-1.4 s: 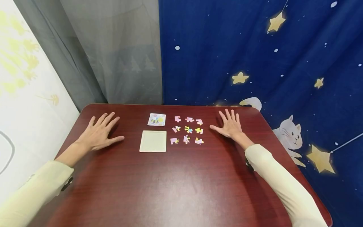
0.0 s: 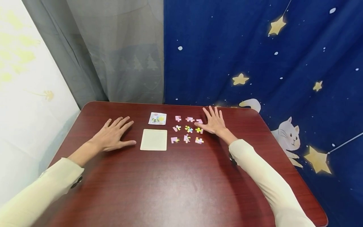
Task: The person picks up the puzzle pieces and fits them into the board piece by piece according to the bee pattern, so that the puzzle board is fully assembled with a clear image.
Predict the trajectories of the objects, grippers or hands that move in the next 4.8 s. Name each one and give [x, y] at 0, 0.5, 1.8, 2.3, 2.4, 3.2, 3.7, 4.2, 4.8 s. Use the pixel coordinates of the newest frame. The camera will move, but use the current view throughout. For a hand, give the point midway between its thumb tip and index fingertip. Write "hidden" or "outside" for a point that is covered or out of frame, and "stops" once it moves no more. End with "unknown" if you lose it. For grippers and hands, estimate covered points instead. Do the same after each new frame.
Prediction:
pink corner puzzle piece: [178, 119] [178, 119] [178, 119] [178, 118] [177, 118] [175, 117] [170, 120] [163, 124] [155, 129]
right hand: [197, 116] [188, 115] [174, 117] [173, 118] [173, 118] [171, 118] [166, 121] [160, 125] [151, 130]

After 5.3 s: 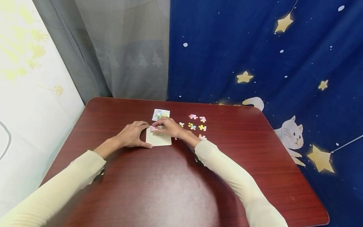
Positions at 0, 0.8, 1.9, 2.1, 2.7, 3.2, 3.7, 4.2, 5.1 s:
right hand: [149, 129] [147, 131] [148, 131] [148, 130] [158, 122] [173, 116] [184, 113] [189, 115] [188, 115]

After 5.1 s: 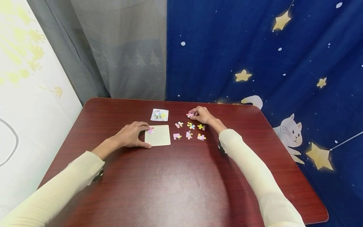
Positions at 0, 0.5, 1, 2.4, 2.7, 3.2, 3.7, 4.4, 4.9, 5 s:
pink edge puzzle piece: [190, 115] [186, 115] [180, 116] [160, 125] [158, 126] stops
right hand: [186, 115] [183, 115] [177, 117] [156, 126] [155, 127] stops

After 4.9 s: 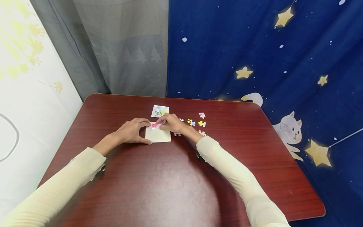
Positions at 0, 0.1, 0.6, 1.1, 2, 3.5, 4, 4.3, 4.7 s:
right hand: [154, 126] [154, 126] [155, 125] [159, 122] [182, 116] [199, 114] stops

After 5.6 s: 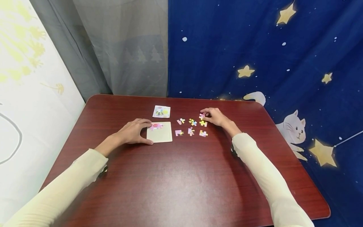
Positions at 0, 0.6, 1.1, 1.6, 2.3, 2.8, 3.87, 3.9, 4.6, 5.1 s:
pink corner puzzle piece: [202, 116] [199, 114] [193, 114] [186, 116] [175, 118] [168, 122] [165, 125] stops
right hand: [199, 115] [196, 114] [190, 114] [183, 117] [172, 120] [165, 124] [161, 127] stops

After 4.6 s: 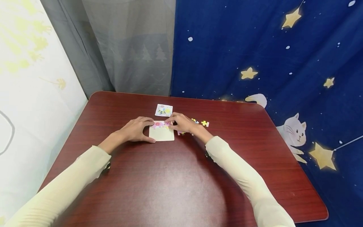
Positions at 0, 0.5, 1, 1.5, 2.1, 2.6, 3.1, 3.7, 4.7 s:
right hand: [164, 125] [162, 126] [162, 125] [163, 126] [163, 126] [165, 125] [171, 122] [181, 118] [180, 121]

